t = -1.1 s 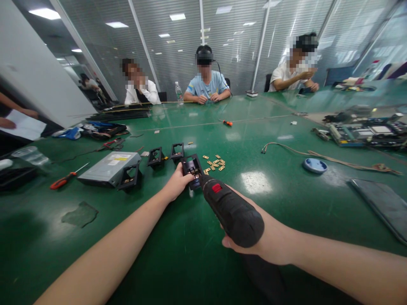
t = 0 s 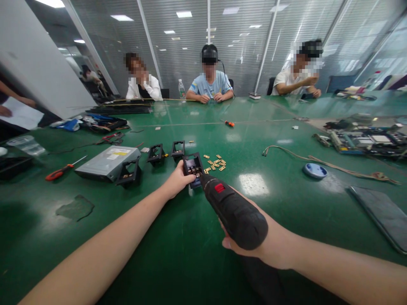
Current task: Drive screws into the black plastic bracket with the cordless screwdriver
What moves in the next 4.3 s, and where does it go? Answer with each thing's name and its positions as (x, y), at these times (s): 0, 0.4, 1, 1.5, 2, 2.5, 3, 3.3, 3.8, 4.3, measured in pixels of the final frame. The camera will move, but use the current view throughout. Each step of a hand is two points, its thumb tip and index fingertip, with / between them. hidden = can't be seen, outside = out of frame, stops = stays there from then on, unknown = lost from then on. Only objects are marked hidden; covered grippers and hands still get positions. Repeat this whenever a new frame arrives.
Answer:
right hand: (226, 250)/(218, 186) (225, 250)/(220, 187) (223, 248)/(219, 194) (222, 250)/(218, 187) (224, 252)/(220, 187) (224, 252)/(218, 182) (224, 252)/(217, 185) stops

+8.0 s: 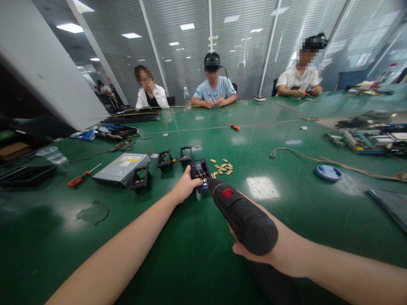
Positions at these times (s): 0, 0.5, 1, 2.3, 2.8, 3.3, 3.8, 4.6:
left hand: (202, 182)/(200, 169) (202, 182)/(200, 169) (202, 182)/(200, 168) (202, 180)/(200, 168) (203, 179)/(200, 168) (200, 169)/(201, 165) (200, 169)/(201, 165) (202, 179)/(200, 167)

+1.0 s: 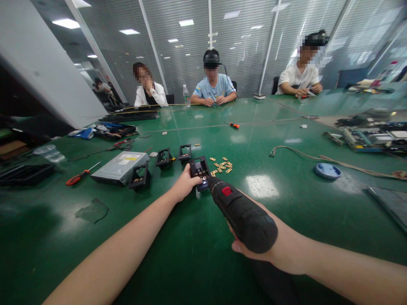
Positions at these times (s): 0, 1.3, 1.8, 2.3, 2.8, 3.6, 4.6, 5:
left hand: (202, 181)/(200, 167) (202, 178)/(199, 167) (202, 178)/(200, 166) (200, 167)/(200, 163) (200, 167)/(200, 163) (201, 177)/(200, 165) stops

